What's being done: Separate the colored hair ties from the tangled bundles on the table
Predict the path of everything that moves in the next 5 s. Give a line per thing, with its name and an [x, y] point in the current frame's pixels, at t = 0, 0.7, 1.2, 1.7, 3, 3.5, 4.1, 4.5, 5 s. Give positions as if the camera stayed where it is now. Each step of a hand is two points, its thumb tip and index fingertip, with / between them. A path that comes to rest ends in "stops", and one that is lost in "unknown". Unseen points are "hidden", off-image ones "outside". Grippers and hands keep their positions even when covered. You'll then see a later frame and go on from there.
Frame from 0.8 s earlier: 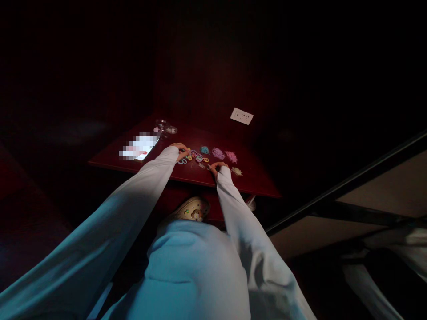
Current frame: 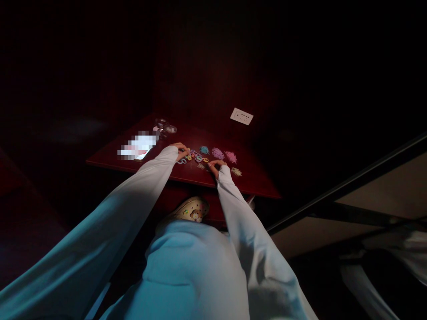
right hand: [206, 163]/[208, 166] [205, 163]/[207, 167] [196, 164]/[197, 165] [191, 165]/[193, 167] [190, 164]/[190, 165] [189, 163]/[191, 166] [192, 166]/[193, 166] [191, 165]/[193, 168] [205, 166]/[207, 170]

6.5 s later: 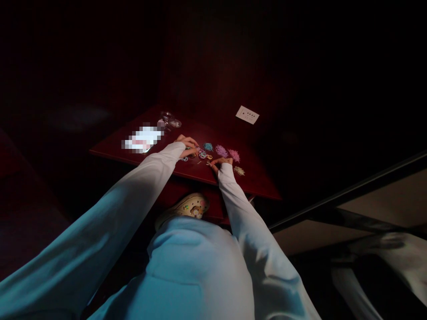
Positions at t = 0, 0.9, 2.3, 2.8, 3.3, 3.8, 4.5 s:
left hand: [198, 149]/[196, 154] [198, 148]/[196, 152] [186, 135]/[185, 142] stops
right hand: [210, 164]/[210, 165] [242, 165]/[243, 170] unknown

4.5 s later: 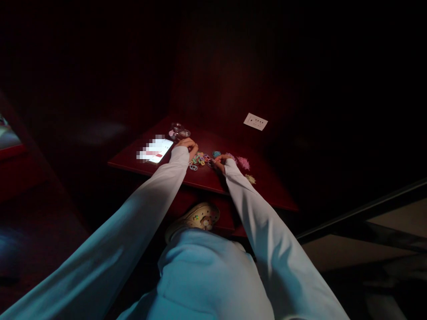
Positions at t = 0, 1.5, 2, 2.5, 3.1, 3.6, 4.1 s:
left hand: [196, 145]/[194, 152] [195, 146]/[193, 151] [196, 149]/[196, 151] [201, 152]/[201, 153] [194, 144]/[197, 148] [184, 154]/[190, 154] [197, 163]/[197, 153]
right hand: [208, 157]/[214, 162] [252, 173]/[255, 176] [214, 158]/[214, 155] unknown

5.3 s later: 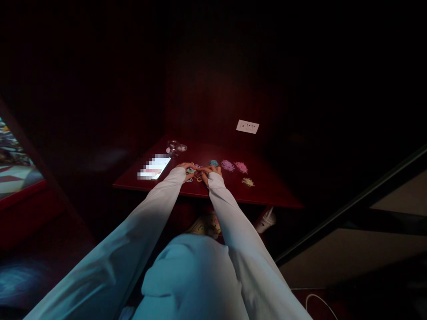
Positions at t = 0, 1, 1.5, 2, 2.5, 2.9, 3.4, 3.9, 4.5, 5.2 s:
left hand: [192, 174]/[194, 170] [196, 176]/[196, 172] [199, 175]/[198, 173] [199, 173]/[198, 174] [201, 168]/[198, 169] [202, 171]/[201, 173] stops
right hand: [201, 173]/[198, 171] [204, 174]/[200, 174] [206, 176]/[203, 176] [207, 175]/[205, 176] [205, 174]/[203, 169] [207, 168]/[205, 171] [205, 169]/[205, 175] [225, 166]/[222, 170] [251, 176]/[249, 178] [210, 168]/[208, 170]

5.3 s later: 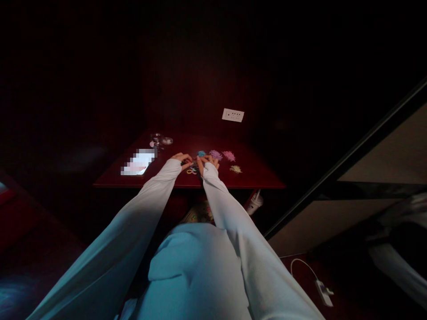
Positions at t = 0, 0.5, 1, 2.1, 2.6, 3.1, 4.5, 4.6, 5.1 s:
left hand: [191, 163]/[189, 162] [191, 165]/[191, 163] [191, 162]/[192, 163] [189, 161]/[192, 157] [189, 162]/[192, 155] [190, 163]/[192, 155] [191, 163]/[192, 157] [192, 162]/[193, 157] [168, 147]/[174, 146]
right hand: [196, 158]/[194, 162] [195, 161]/[195, 165] [235, 157]/[233, 159] [197, 159]/[197, 159] [189, 159]/[190, 159] [191, 159]/[192, 162] [214, 153]/[213, 159] [225, 153]/[223, 159] [233, 156]/[229, 162]

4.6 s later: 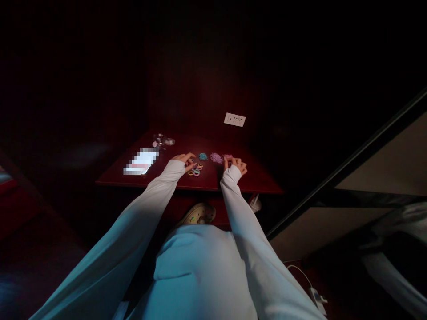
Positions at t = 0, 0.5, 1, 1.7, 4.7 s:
left hand: [193, 164]/[194, 159] [171, 148]/[176, 147] unknown
right hand: [226, 156]/[224, 162] [234, 160]/[230, 165] [182, 165]/[186, 164] [191, 160]/[192, 164] [185, 163]/[183, 164]

